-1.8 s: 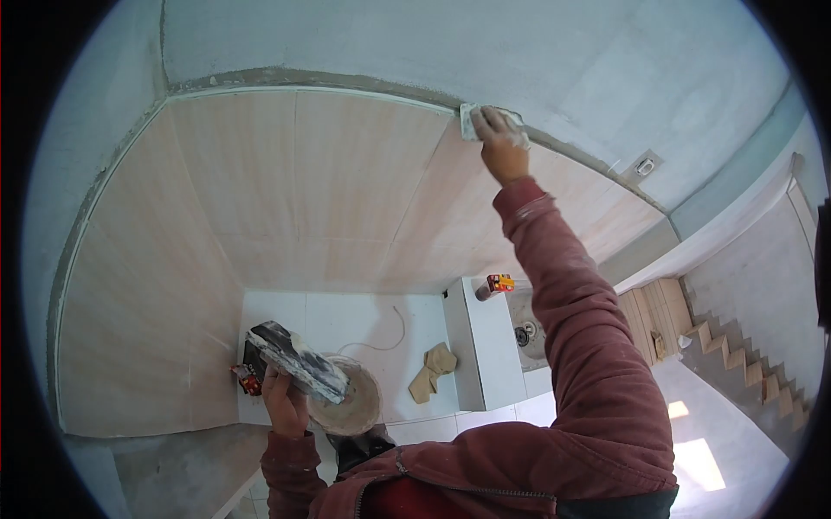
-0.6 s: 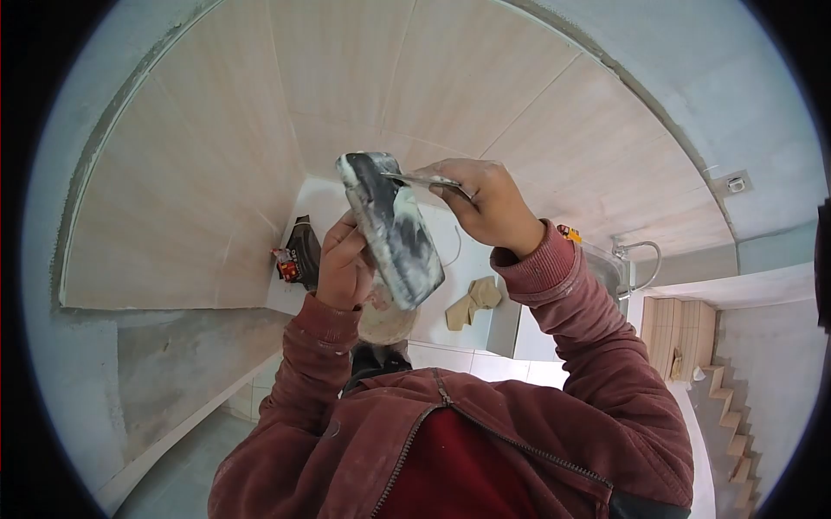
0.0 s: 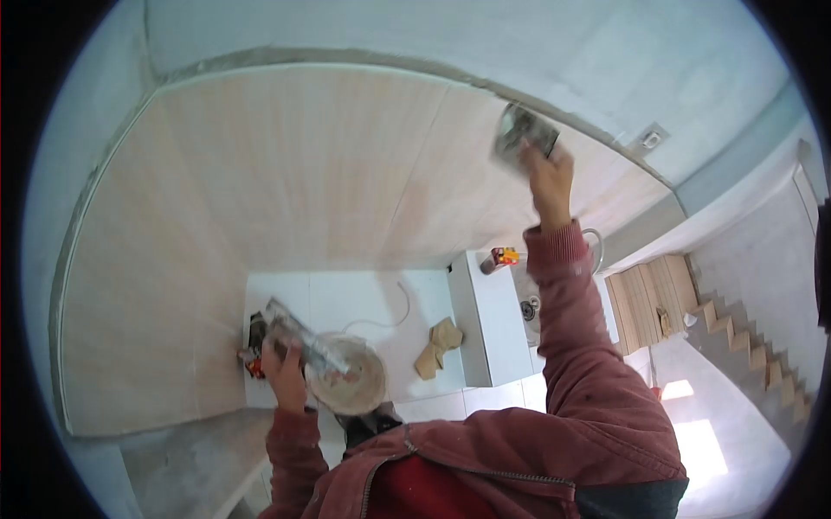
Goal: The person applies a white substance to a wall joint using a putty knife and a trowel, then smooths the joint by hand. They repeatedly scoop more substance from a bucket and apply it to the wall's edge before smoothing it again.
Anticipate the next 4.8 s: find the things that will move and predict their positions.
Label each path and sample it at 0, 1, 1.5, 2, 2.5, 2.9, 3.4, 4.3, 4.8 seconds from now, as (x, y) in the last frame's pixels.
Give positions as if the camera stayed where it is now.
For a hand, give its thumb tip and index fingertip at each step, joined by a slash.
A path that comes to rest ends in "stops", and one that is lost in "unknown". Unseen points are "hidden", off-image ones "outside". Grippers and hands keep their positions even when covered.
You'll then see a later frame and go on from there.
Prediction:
black rectangular grout trowel: (304, 337) (305, 344) (312, 342) (310, 344) (300, 346) (322, 343) (311, 351) (309, 346) (302, 347)
flat metal putty knife: (523, 139) (529, 103) (522, 108) (502, 97) (489, 90) (491, 91) (529, 107) (517, 97) (510, 100)
right hand: (526, 141)/(521, 132) (538, 109)/(524, 92) (530, 117)/(512, 101) (513, 111)/(494, 93) (496, 101)/(481, 83) (502, 97)/(481, 87) (536, 115)/(518, 106) (529, 104)/(514, 95) (520, 106)/(504, 96)

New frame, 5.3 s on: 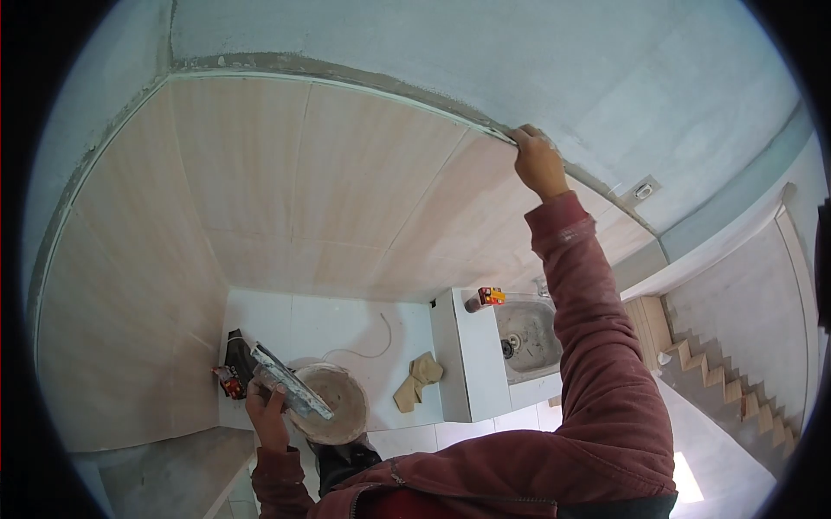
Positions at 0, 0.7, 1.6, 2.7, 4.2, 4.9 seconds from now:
black rectangular grout trowel: (291, 380) (287, 386) (302, 381) (300, 383) (274, 390) (313, 374)
flat metal putty knife: (512, 138) (496, 133) (524, 149) (538, 163) (368, 200) (430, 369)
left hand: (280, 388)/(272, 375) (273, 391)/(266, 381) (288, 386)/(280, 375) (286, 388)/(278, 377) (264, 398)/(259, 380) (286, 379)/(296, 354)
right hand: (523, 151)/(509, 138) (508, 145)/(492, 131) (536, 156)/(521, 141) (544, 171)/(534, 159) (368, 213)/(347, 193) (440, 363)/(431, 347)

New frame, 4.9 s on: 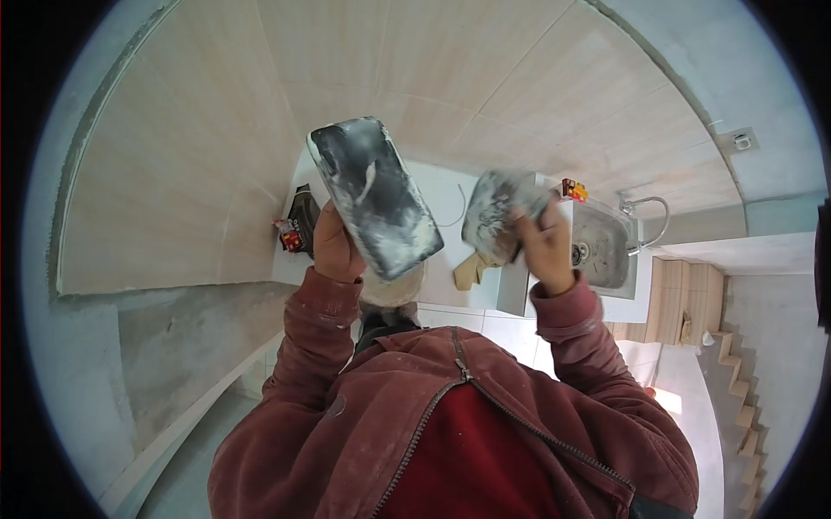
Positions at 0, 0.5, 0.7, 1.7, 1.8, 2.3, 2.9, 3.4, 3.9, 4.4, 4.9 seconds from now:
black rectangular grout trowel: (375, 197) (297, 250) (325, 288) (350, 294) (349, 295) (353, 293) (352, 297) (347, 294) (387, 243) (405, 236) (460, 261)
flat metal putty knife: (505, 217) (458, 251) (418, 263) (382, 251) (379, 250) (390, 260) (382, 268) (384, 263) (419, 232) (476, 251) (494, 248)
left hand: (344, 200)/(361, 173) (283, 261)/(290, 242) (305, 289)/(312, 275) (336, 293)/(345, 282) (334, 295)/(342, 283) (337, 294)/(345, 281) (335, 299)/(345, 286) (331, 294)/(339, 283) (363, 234)/(381, 222) (370, 213)/(403, 194) (473, 249)/(491, 223)
right hand: (518, 211)/(511, 193) (460, 241)/(454, 234) (416, 256)/(419, 248) (378, 273)/(369, 270) (378, 257)/(373, 248) (385, 268)/(387, 263) (376, 271)/(381, 272) (384, 263)/(380, 260) (422, 238)/(405, 211) (475, 258)/(467, 226) (494, 261)/(503, 227)

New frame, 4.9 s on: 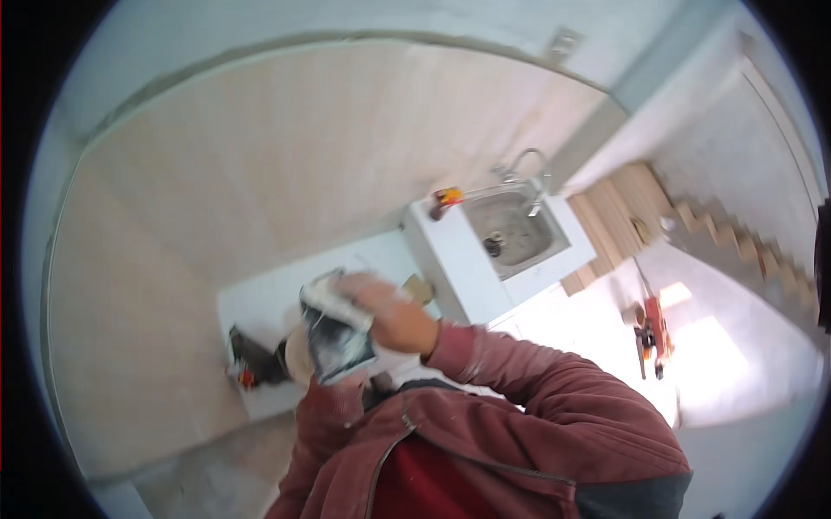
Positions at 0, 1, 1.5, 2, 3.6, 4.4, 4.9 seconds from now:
black rectangular grout trowel: (338, 328) (406, 308) (381, 282) (369, 278) (289, 304) (300, 297) (294, 313)
flat metal putty knife: (345, 305) (447, 295) (489, 259) (422, 276) (383, 166) (439, 103) (449, 49)
left hand: (339, 313)/(346, 283) (395, 284)/(417, 264) (347, 270)/(378, 247) (344, 268)/(367, 253) (291, 305)/(286, 281) (274, 295)/(284, 269) (268, 316)/(279, 292)
right hand: (356, 314)/(338, 285) (440, 306)/(441, 267) (500, 263)/(497, 237) (440, 278)/(425, 265) (399, 167)/(381, 157) (442, 102)/(433, 95) (458, 54)/(440, 42)

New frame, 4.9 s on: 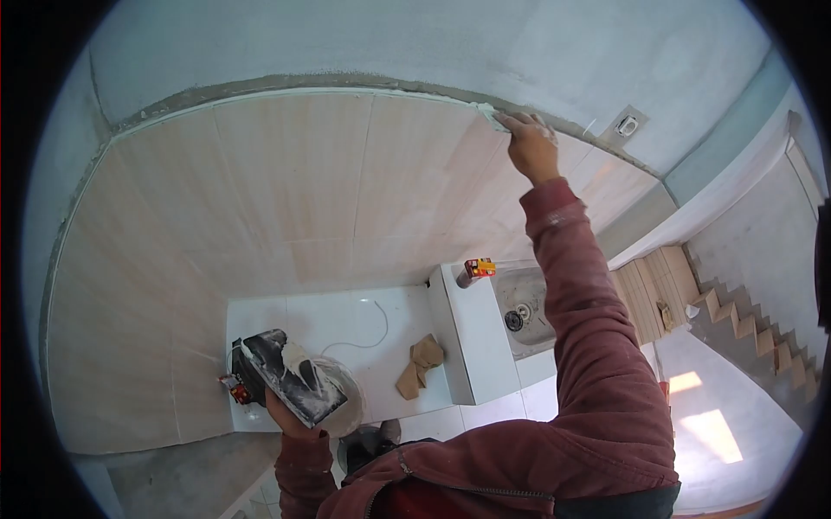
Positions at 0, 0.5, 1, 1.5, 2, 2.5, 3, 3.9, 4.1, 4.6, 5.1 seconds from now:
black rectangular grout trowel: (293, 378) (297, 383) (295, 387) (296, 389) (310, 358) (304, 362) (300, 373) (330, 349) (323, 343) (309, 356) (310, 354)
flat metal putty knife: (509, 122) (498, 109) (483, 110) (490, 116) (342, 333) (427, 275) (520, 125) (365, 320) (374, 343) (536, 121) (522, 124)
left hand: (267, 374)/(282, 354) (274, 380)/(288, 360) (269, 384)/(283, 363) (269, 386)/(285, 364) (283, 353)/(300, 333) (280, 355)/(292, 333) (278, 369)/(291, 350) (311, 345)/(321, 322) (305, 339)/(309, 332) (289, 353)/(297, 332) (290, 350)/(300, 330)
right hand: (518, 129)/(500, 111) (508, 121)/(491, 108) (492, 120)/(473, 104) (498, 124)/(482, 112) (364, 332)/(341, 328) (434, 274)/(421, 265) (525, 132)/(508, 117) (384, 320)/(368, 309) (377, 344)/(369, 331) (542, 127)/(531, 110) (528, 131)/(513, 111)

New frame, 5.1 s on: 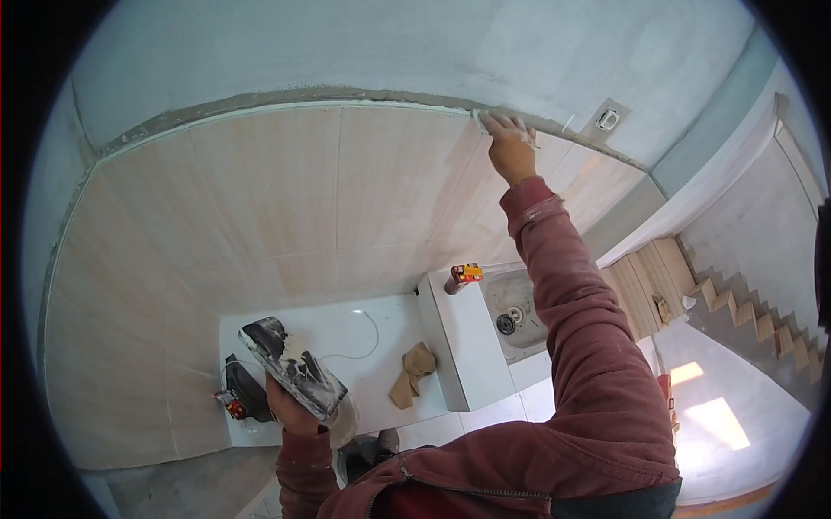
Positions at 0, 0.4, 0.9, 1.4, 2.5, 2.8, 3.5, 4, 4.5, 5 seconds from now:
black rectangular grout trowel: (293, 368) (301, 370) (296, 379) (289, 356) (294, 367) (295, 367) (301, 366) (316, 329) (368, 285) (380, 309)
flat metal putty knife: (496, 126) (487, 129) (496, 128) (358, 294) (531, 135) (509, 134) (499, 131) (352, 295) (516, 182) (523, 121)
left hand: (273, 366)/(282, 345) (277, 366)/(291, 347) (269, 373)/(283, 354) (257, 356)/(273, 332) (273, 365)/(284, 347) (274, 365)/(284, 346) (274, 361)/(288, 339) (303, 328)/(307, 308) (347, 276)/(357, 260) (354, 300)/(372, 286)
right hand: (503, 132)/(485, 113) (489, 138)/(474, 114) (495, 138)/(479, 122) (371, 291)/(356, 279) (534, 141)/(530, 125) (514, 137)/(499, 120) (505, 138)/(488, 122) (358, 293)/(350, 276) (525, 175)/(521, 163) (531, 133)/(514, 119)

